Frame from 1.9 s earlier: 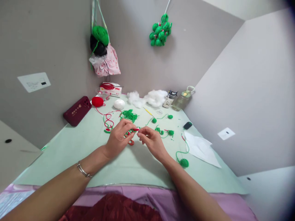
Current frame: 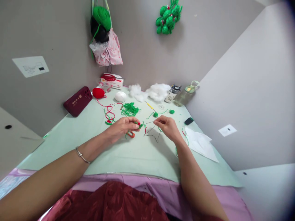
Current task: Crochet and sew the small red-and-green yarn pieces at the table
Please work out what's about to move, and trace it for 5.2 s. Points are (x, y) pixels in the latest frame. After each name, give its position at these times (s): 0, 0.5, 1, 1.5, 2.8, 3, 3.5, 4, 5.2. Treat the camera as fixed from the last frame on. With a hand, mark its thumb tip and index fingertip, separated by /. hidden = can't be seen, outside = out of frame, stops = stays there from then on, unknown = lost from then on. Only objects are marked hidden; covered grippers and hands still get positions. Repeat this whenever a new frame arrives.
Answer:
small red-and-green crochet piece: (140, 125) (140, 125) (141, 125) (138, 120) (139, 122) (140, 123) (141, 124) (138, 123) (136, 122)
sewing needle with black thread: (153, 122) (146, 125) (144, 126) (147, 123) (144, 125) (143, 126) (143, 126) (139, 124) (176, 119)
left hand: (140, 126)/(138, 124) (140, 127)/(138, 123) (142, 127)/(141, 126) (139, 120)/(135, 123) (140, 122)/(138, 124) (140, 123)/(139, 126) (141, 124)/(139, 125) (142, 125)/(137, 125) (137, 123)/(134, 119)
right hand: (154, 122)/(155, 125) (149, 123)/(148, 128) (146, 124)/(146, 130) (149, 123)/(149, 125) (146, 126)/(145, 129) (145, 127)/(145, 129) (144, 125)/(146, 128) (143, 126)/(140, 125) (172, 112)/(169, 104)

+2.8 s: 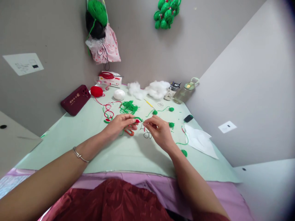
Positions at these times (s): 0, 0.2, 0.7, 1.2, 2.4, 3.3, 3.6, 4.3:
sewing needle with black thread: (142, 123) (142, 123) (142, 123) (138, 122) (175, 116) (140, 121) (139, 122) (138, 123)
left hand: (138, 120)/(137, 122) (139, 121)/(138, 124) (139, 122)/(138, 123) (140, 122)/(136, 123) (136, 120)/(132, 117) (137, 120)/(132, 118) (137, 120)/(133, 119) (138, 122)/(133, 121)
right hand: (145, 124)/(144, 127) (144, 124)/(144, 127) (143, 123)/(145, 125) (142, 124)/(139, 123) (171, 109)/(168, 100) (142, 123)/(142, 124) (141, 124)/(141, 127) (140, 124)/(139, 126)

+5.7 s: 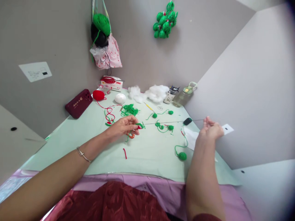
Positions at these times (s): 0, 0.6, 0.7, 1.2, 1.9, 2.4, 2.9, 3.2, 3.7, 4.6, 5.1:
small red-and-green crochet piece: (140, 126) (139, 124) (139, 124) (139, 124) (139, 124) (140, 124) (136, 125) (136, 124) (133, 123) (137, 119) (137, 122)
sewing needle with black thread: (204, 120) (145, 122) (143, 124) (143, 125) (142, 125) (141, 125) (138, 126) (147, 121) (219, 115) (139, 125) (139, 126)
left hand: (140, 127)/(136, 125) (138, 125)/(136, 121) (138, 124)/(136, 120) (139, 125)/(136, 121) (139, 125)/(137, 122) (139, 124)/(137, 122) (139, 126)/(136, 124) (137, 126)/(135, 124) (134, 123)/(131, 121) (136, 122)/(135, 118) (136, 125)/(137, 122)
right hand: (214, 120)/(214, 123) (148, 123)/(145, 123) (146, 124)/(143, 125) (146, 126)/(143, 128) (142, 124)/(142, 127) (141, 125)/(143, 127) (139, 127)/(136, 128) (155, 116)/(154, 119) (235, 118)/(233, 121) (141, 126)/(140, 129) (141, 129)/(140, 132)

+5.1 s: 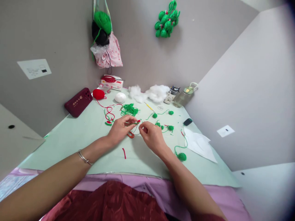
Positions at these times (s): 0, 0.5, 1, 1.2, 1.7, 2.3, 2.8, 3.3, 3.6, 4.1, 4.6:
small red-and-green crochet piece: (137, 122) (137, 122) (137, 128) (140, 125) (139, 126) (137, 126) (134, 125) (137, 127) stops
sewing needle with black thread: (140, 126) (139, 125) (141, 126) (143, 123) (141, 124) (140, 123) (214, 117) (142, 125) stops
left hand: (137, 125)/(137, 122) (137, 118)/(135, 122) (131, 115)/(133, 113) (138, 122)/(140, 122) (140, 125)/(137, 125) (138, 125)/(136, 124) (136, 125)/(132, 123) (139, 126)/(136, 125) stops
right hand: (142, 129)/(140, 132) (139, 126)/(139, 128) (141, 128)/(141, 130) (143, 125)/(143, 126) (142, 123)/(141, 128) (144, 123)/(142, 124) (230, 117)/(227, 119) (146, 125)/(142, 127) (148, 125)/(144, 128) (148, 126)/(145, 130) (147, 127)/(144, 131)

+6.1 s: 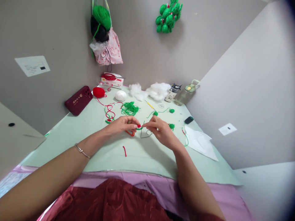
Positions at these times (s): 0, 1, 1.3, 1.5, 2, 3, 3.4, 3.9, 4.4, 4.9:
sewing needle with black thread: (142, 126) (167, 123) (242, 102) (171, 110) (141, 124) (141, 124) (141, 124) (141, 124) (141, 122) (139, 123)
left hand: (139, 127)/(139, 125) (138, 125)/(134, 122) (135, 124)/(132, 121) (137, 123)/(135, 121) stops
right hand: (149, 126)/(141, 127) (180, 112)/(176, 114) (211, 116)/(196, 114) (160, 118)/(157, 116) (144, 124)/(142, 127) (143, 125)/(142, 128) (145, 124)/(141, 126) (144, 124)/(141, 125) (142, 123)/(141, 125) (139, 124)/(137, 125)

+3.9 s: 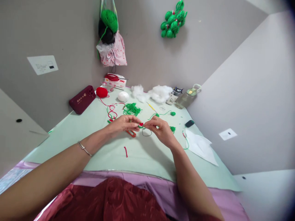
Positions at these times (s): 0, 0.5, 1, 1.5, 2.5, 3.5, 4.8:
small red-and-green crochet piece: (141, 125) (141, 124) (140, 123) (133, 118) (132, 113) (133, 113) (134, 115)
sewing needle with black thread: (143, 125) (143, 124) (141, 124) (250, 104) hidden hidden hidden
orange thread snips: (132, 133) (132, 133) (132, 133) (132, 133) (129, 130) (141, 118) (149, 120)
left hand: (140, 125)/(140, 123) (141, 124)/(140, 122) (141, 125)/(138, 123) (135, 119)/(131, 117) (132, 114)/(129, 112) stops
right hand: (146, 125)/(143, 127) (144, 124)/(143, 126) (142, 125)/(139, 126) (206, 119)/(198, 116) (133, 133)/(132, 133) (141, 120)/(141, 117) (150, 121)/(151, 122)

